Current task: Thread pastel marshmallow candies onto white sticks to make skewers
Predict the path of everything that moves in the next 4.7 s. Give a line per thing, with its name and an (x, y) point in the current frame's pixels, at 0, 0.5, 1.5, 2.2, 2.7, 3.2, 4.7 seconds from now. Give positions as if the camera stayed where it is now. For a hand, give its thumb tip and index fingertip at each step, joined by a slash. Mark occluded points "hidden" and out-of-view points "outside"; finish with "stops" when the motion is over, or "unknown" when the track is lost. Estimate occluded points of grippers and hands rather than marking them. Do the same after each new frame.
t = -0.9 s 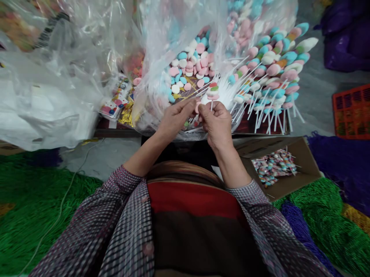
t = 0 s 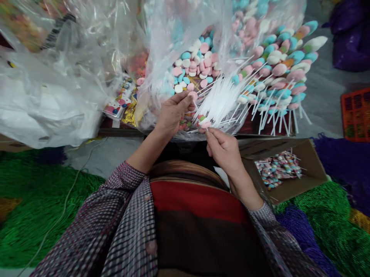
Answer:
candy skewer on white stick: (204, 123) (207, 124) (219, 112) (199, 118) (198, 120) (206, 115) (208, 114)
pink marshmallow: (193, 96) (198, 103) (219, 103) (196, 111) (195, 115) (205, 109) (208, 109)
yellow gummy candy: hidden hidden hidden (191, 98) (190, 102) (204, 105) (207, 104)
left hand: (193, 92)/(193, 94) (199, 106)/(199, 101) (183, 93)/(178, 101) (192, 96)/(190, 96) (187, 98)/(188, 99) (190, 103)/(198, 102) (163, 94)/(160, 97)
right hand: (204, 131)/(196, 131) (206, 129)/(199, 135) (216, 117)/(209, 124) (199, 125)/(193, 132) (200, 128)/(194, 135) (204, 122)/(198, 127) (206, 122)/(201, 127)

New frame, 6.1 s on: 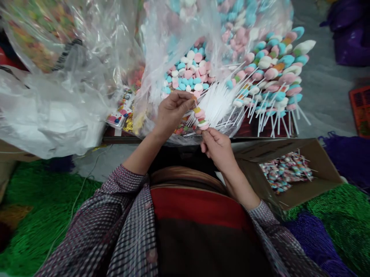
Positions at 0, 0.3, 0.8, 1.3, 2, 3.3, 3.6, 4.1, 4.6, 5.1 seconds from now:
candy skewer on white stick: (202, 120) (201, 121) (204, 121) (222, 113) (215, 116) (206, 97) (211, 95) (212, 95) (198, 119) (200, 122)
pink marshmallow: (200, 115) (199, 116) (204, 116) (224, 109) (214, 112) (206, 92) (211, 89) (212, 91) (198, 116) (199, 119)
yellow gummy candy: (198, 110) (197, 112) (210, 108) (224, 104) (213, 108) (205, 88) (211, 84) hidden hidden hidden
orange gummy candy: (194, 101) (194, 101) (207, 101) (224, 100) (213, 104) (204, 83) (211, 80) (213, 85) (195, 110) (196, 113)
blue and white marshmallow: hidden hidden hidden hidden (176, 99) (199, 114) (201, 113) (197, 110) (192, 98) (195, 103)
left hand: (192, 98)/(194, 98) (192, 101)/(194, 99) (201, 111)/(203, 110) (183, 96)/(187, 98) (173, 100)/(179, 97) (190, 98)/(196, 100) (196, 103)/(202, 110) (202, 110)/(202, 111) (190, 91)/(193, 92) (193, 104)/(196, 99)
right hand: (201, 129)/(194, 136) (201, 131)/(196, 139) (203, 130)/(198, 136) (215, 121)/(211, 124) (211, 126)/(206, 129) (198, 112)/(201, 115) (197, 111)/(201, 112) (201, 111)/(203, 111) (201, 133)/(194, 138) (201, 133)/(195, 139)

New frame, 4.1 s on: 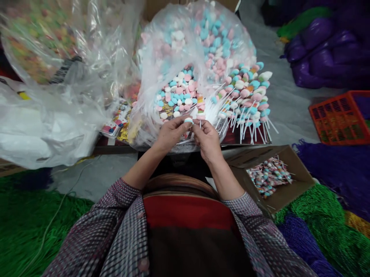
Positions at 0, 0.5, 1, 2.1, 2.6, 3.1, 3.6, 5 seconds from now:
candy skewer on white stick: (201, 109) (190, 129) (191, 132) (181, 130) (267, 70) (262, 73) (259, 75) (259, 75)
pink marshmallow: (201, 106) (189, 126) (190, 129) (181, 128) (271, 59) hidden hidden hidden
orange gummy candy: (201, 101) (186, 121) (188, 124) (179, 124) hidden hidden hidden hidden
blue and white marshmallow: (188, 121) (184, 111) (186, 115) (178, 118) (274, 49) (270, 57) (267, 63) (267, 63)
left hand: (192, 121)/(192, 122) (182, 105)/(184, 106) (185, 116)/(187, 112) (174, 111)/(178, 113) (175, 113)/(172, 109) (160, 108)/(158, 106) (169, 121)/(173, 123) unknown
right hand: (191, 122)/(193, 122) (192, 141)/(186, 146) (192, 141)/(187, 147) (184, 142)/(180, 149) (259, 79)/(242, 92) unknown

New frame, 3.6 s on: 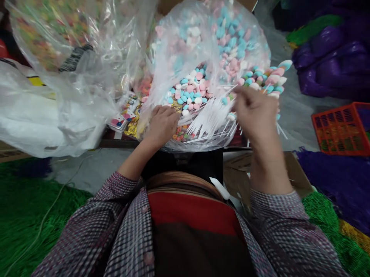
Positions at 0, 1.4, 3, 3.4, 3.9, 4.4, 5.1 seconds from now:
right hand: (237, 97)/(227, 91) (171, 109)/(166, 112) unknown

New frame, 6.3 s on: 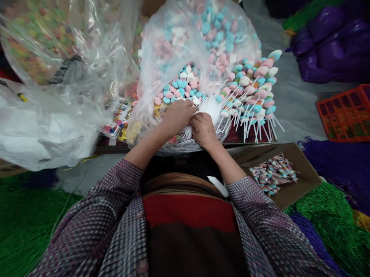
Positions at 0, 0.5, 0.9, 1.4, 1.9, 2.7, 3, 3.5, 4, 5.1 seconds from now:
left hand: (190, 111)/(196, 111) (174, 91)/(176, 95) (190, 101)/(188, 105) (176, 93)/(174, 97) (172, 96)/(171, 98) (194, 122)/(194, 124) (191, 106)/(191, 109) (178, 106)/(178, 108) (186, 127)/(184, 130) (180, 113)/(181, 114)
right hand: (192, 122)/(185, 125) (191, 123)/(185, 127) (191, 123)/(185, 126) (191, 123)/(184, 126) (190, 122)/(186, 127) (203, 120)/(193, 116) (200, 122)/(192, 120) (200, 124)/(192, 121) (197, 118)/(188, 115) (201, 122)/(193, 120)

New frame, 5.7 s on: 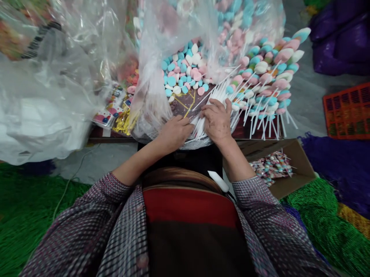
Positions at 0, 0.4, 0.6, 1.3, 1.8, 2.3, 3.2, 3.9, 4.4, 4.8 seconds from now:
clear plastic bag of marshmallows: (202, 42) (202, 42) (202, 42) (202, 42) (202, 42) (202, 42) (202, 42) (195, 34) (197, 30) (196, 32)
left hand: (191, 128)/(191, 129) (171, 120)/(168, 124) (170, 123)/(167, 127) (160, 111)/(165, 109) (174, 120)/(178, 116) (190, 125)/(191, 127) (193, 124)/(196, 124) (210, 65)/(220, 63) (216, 56)/(225, 57) (216, 88)/(220, 88)
right hand: (205, 114)/(198, 119) (205, 114)/(198, 119) (205, 114)/(199, 119) (205, 114)/(198, 118) (207, 110)/(196, 108) (205, 105)/(197, 105) (205, 101)/(197, 104) (210, 106)/(202, 111) stops

